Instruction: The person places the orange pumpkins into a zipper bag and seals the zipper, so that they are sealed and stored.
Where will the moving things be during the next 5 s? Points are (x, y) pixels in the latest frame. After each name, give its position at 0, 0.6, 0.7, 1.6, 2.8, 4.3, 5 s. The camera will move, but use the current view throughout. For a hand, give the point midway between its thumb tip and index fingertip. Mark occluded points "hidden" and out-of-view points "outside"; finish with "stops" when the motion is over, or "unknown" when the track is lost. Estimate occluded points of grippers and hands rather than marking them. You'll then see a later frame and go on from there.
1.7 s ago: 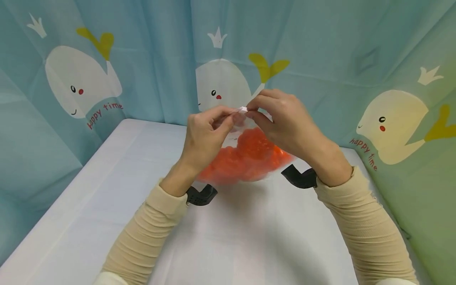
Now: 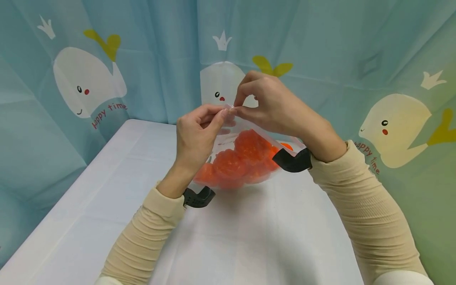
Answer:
clear zipper bag of orange pumpkins: (238, 155) (233, 155) (233, 154) (231, 156) (234, 161) (244, 168) (248, 170)
left hand: (229, 110) (216, 111) (214, 110) (198, 115) (220, 129) (229, 142) (244, 152)
right hand: (236, 113) (239, 119) (240, 119) (247, 122) (253, 130) (294, 146) (291, 148)

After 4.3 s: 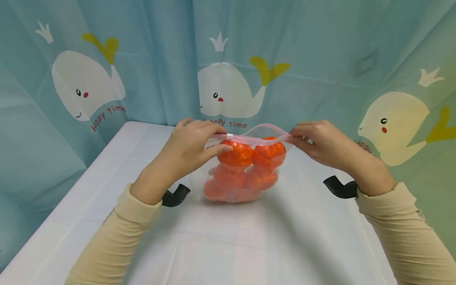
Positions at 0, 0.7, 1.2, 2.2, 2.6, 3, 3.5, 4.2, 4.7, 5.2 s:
left hand: (226, 142) (241, 152) (241, 151) (221, 140) (224, 141) (223, 142) (218, 142) (213, 141) (208, 139) (204, 138)
right hand: (291, 145) (288, 147) (289, 146) (263, 134) (239, 138) (228, 139) (228, 140) (242, 136) (262, 135) (282, 134)

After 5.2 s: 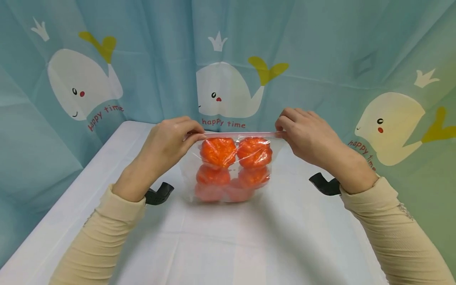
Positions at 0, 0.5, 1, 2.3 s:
left hand: (203, 138) (204, 138) (207, 156) (213, 167)
right hand: (281, 134) (284, 136) (264, 160) (261, 173)

